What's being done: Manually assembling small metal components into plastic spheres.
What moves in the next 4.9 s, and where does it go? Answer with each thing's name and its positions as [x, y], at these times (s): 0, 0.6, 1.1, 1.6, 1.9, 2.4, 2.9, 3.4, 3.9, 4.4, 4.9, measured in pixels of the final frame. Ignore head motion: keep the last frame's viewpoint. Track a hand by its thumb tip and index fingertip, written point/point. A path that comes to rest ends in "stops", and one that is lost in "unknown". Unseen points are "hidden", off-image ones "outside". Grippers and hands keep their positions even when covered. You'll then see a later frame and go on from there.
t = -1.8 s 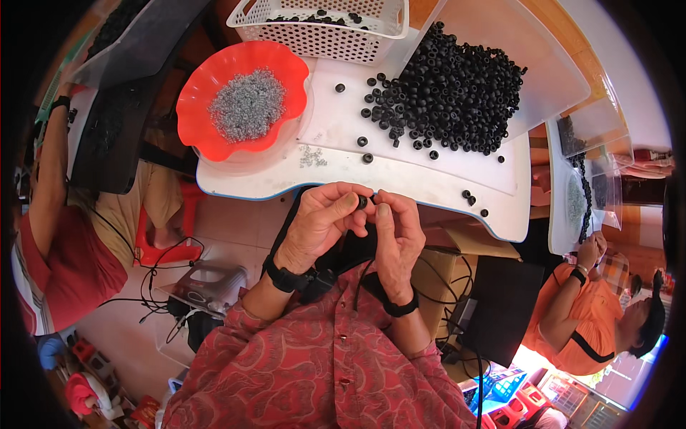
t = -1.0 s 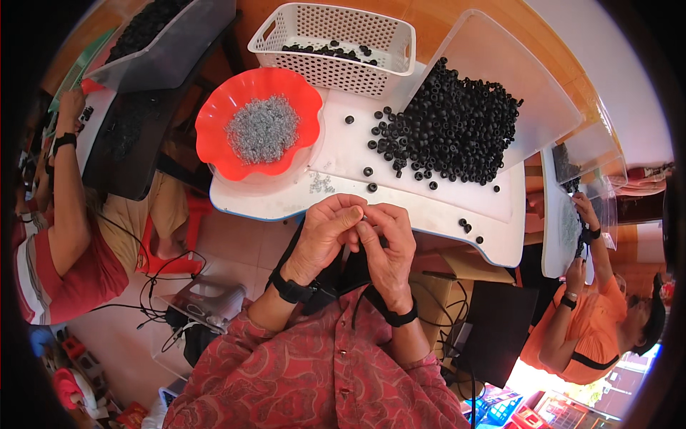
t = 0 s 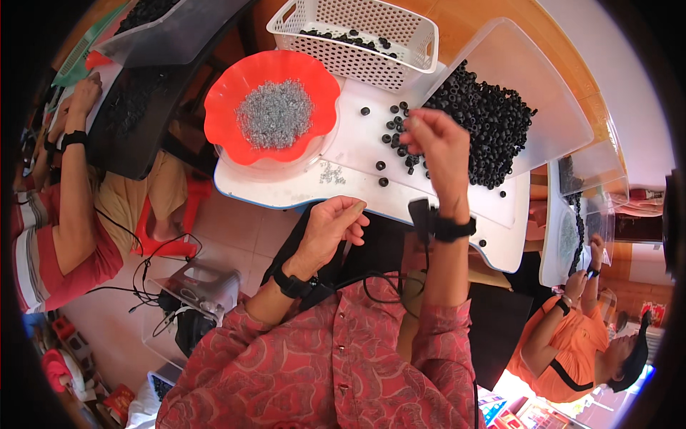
hollow black plastic sphere: [381, 165] [381, 165] [381, 165] [381, 165] [381, 165] [381, 174] [381, 183] [383, 200] [385, 212] [384, 213] [381, 207]
small metal spring: hidden hidden hidden [375, 206] [381, 207] [384, 207] [388, 207] [393, 208] [387, 213] [385, 212] [382, 206]
left hand: [359, 205]/[365, 206] [345, 203]/[349, 207] [340, 201]/[347, 204] [367, 205]/[370, 206] [378, 202]/[380, 207] [378, 169]/[383, 157] [374, 184]/[382, 173] [372, 197]/[384, 189] [375, 207]/[386, 201] [376, 211]/[387, 205] [372, 204]/[383, 201]
right hand: [414, 121]/[410, 115] [351, 164]/[346, 155] [352, 163]/[353, 161] [379, 214]/[384, 201] [385, 213]/[387, 206] [395, 211]/[396, 204] [393, 213]/[395, 207] [396, 214]/[400, 208] [392, 220]/[396, 213] [390, 217]/[394, 214] [409, 179]/[416, 175]

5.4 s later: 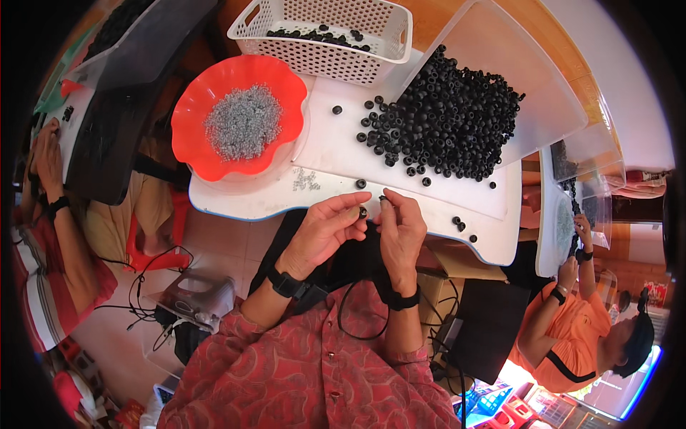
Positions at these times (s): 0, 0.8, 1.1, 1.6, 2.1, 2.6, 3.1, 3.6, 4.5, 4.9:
small black plastic plunger: [383, 198] [375, 213] [372, 214] [372, 219] [373, 219] [373, 219] [373, 218] [374, 218] [369, 225] [369, 226]
right hand: [388, 204]/[388, 194] [378, 218]/[378, 207] [374, 220]/[377, 213] [373, 223]/[377, 216] [374, 224]/[378, 218] [374, 224]/[377, 217] [375, 224]/[376, 217] [377, 223]/[378, 216] [371, 228]/[377, 222] [368, 230]/[375, 223]

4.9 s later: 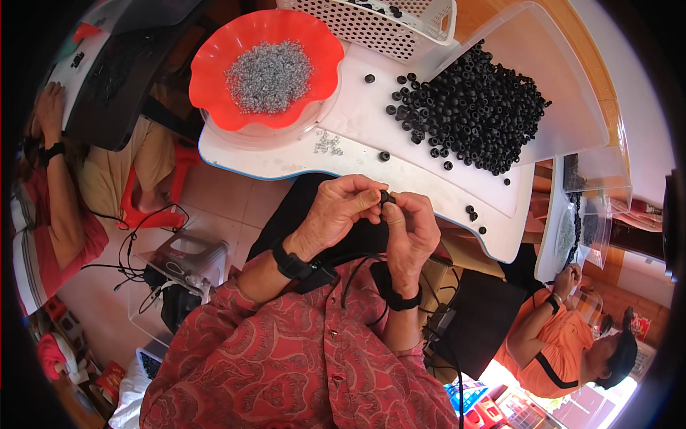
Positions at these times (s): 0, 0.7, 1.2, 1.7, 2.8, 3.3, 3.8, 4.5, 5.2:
hollow black plastic sphere: [384, 196] [372, 198] [373, 203] [373, 207] [368, 196] [370, 198] [373, 201] [377, 199] [380, 198]
left hand: [372, 194]/[381, 187] [363, 192]/[375, 187] [369, 198]/[375, 187] [367, 203]/[376, 197] [355, 188]/[369, 182] [356, 190]/[360, 189] [359, 192]/[364, 191] [367, 195]/[380, 187] [369, 195]/[381, 186]
right hand: [387, 204]/[396, 198] [379, 206]/[384, 198] [379, 209]/[382, 201] [376, 211]/[380, 204] [364, 219]/[386, 189] [367, 211]/[383, 196] [371, 211]/[384, 196] [381, 208]/[388, 194] [386, 208]/[391, 196]

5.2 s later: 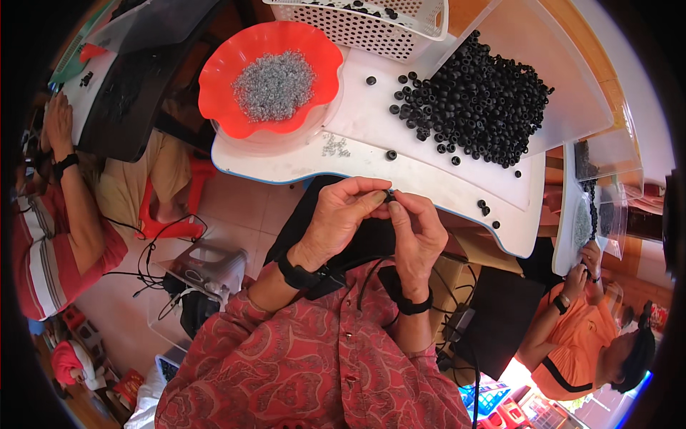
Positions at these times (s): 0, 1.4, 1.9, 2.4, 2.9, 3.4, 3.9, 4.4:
hollow black plastic sphere: [388, 196] [385, 197] [381, 198] [379, 200] [377, 203] [375, 205] [379, 213] [380, 210]
left hand: [377, 194]/[388, 184] [373, 195]/[383, 186] [367, 194]/[379, 189] [375, 199]/[379, 195] [375, 200]/[378, 191] [362, 200]/[380, 194] [366, 210]/[382, 204] [370, 205]/[384, 199]
right hand: [395, 205]/[399, 193] [393, 205]/[397, 197] [392, 206]/[394, 200] [381, 208]/[384, 200] [383, 209]/[385, 200] [353, 215]/[378, 183] [347, 215]/[370, 191] [355, 209]/[369, 189]

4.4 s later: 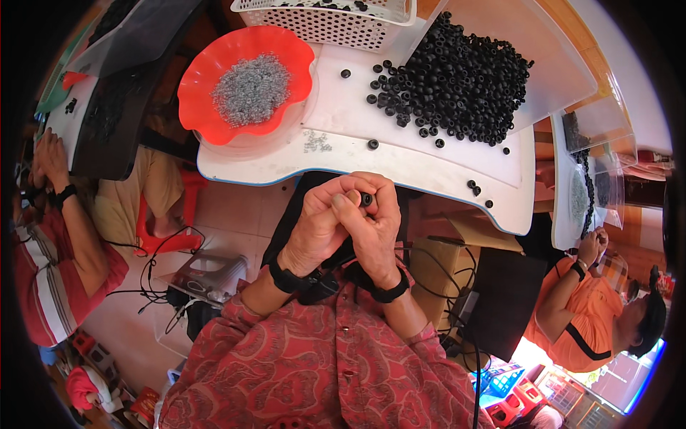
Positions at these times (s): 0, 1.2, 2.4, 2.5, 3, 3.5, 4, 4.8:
hollow black plastic sphere: [366, 199] [360, 193] [357, 175] [354, 172] [344, 170] hidden hidden [348, 174]
small black plastic plunger: hidden hidden [364, 173] [367, 170] [374, 162] stops
left hand: [354, 195]/[368, 188] [347, 190]/[365, 179] [345, 167]/[360, 166] [341, 167]/[357, 163] [333, 167]/[348, 161] [356, 176]/[360, 167] [357, 173]/[362, 163] [337, 169]/[350, 161]
right hand: [340, 201]/[353, 180] [357, 204]/[368, 171] [370, 176]/[368, 167] [375, 174]/[373, 168] [383, 171]/[383, 163] [362, 184]/[361, 169] [364, 180]/[365, 165] [376, 179]/[371, 168]

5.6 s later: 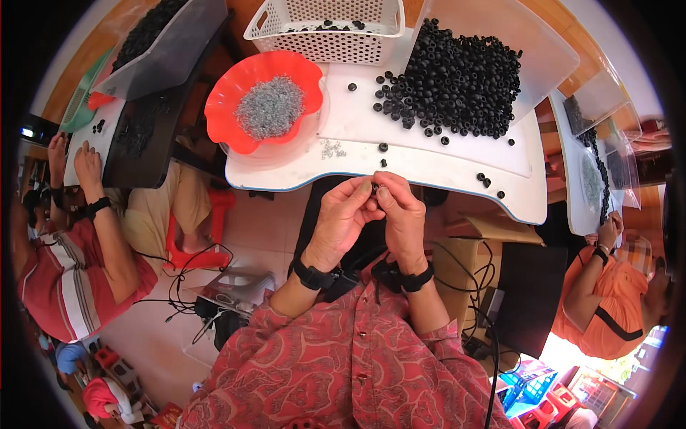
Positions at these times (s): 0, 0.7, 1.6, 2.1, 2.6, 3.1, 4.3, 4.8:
hollow black plastic sphere: [374, 189] [369, 185] [362, 185] [358, 185] [366, 187] stops
small black plastic plunger: [384, 163] [384, 163] [384, 163] [385, 163] [375, 177] [377, 180] [373, 181] hidden
left hand: [364, 184]/[376, 179] [357, 181]/[369, 175] [354, 184]/[367, 180] [349, 179]/[363, 174] [360, 181]/[371, 176] stops
right hand: [382, 191]/[377, 176] [375, 193]/[373, 176] [367, 192]/[370, 185] [387, 170]/[392, 161] [381, 183]/[380, 169] [382, 185]/[381, 176] [377, 187]/[377, 176] unknown

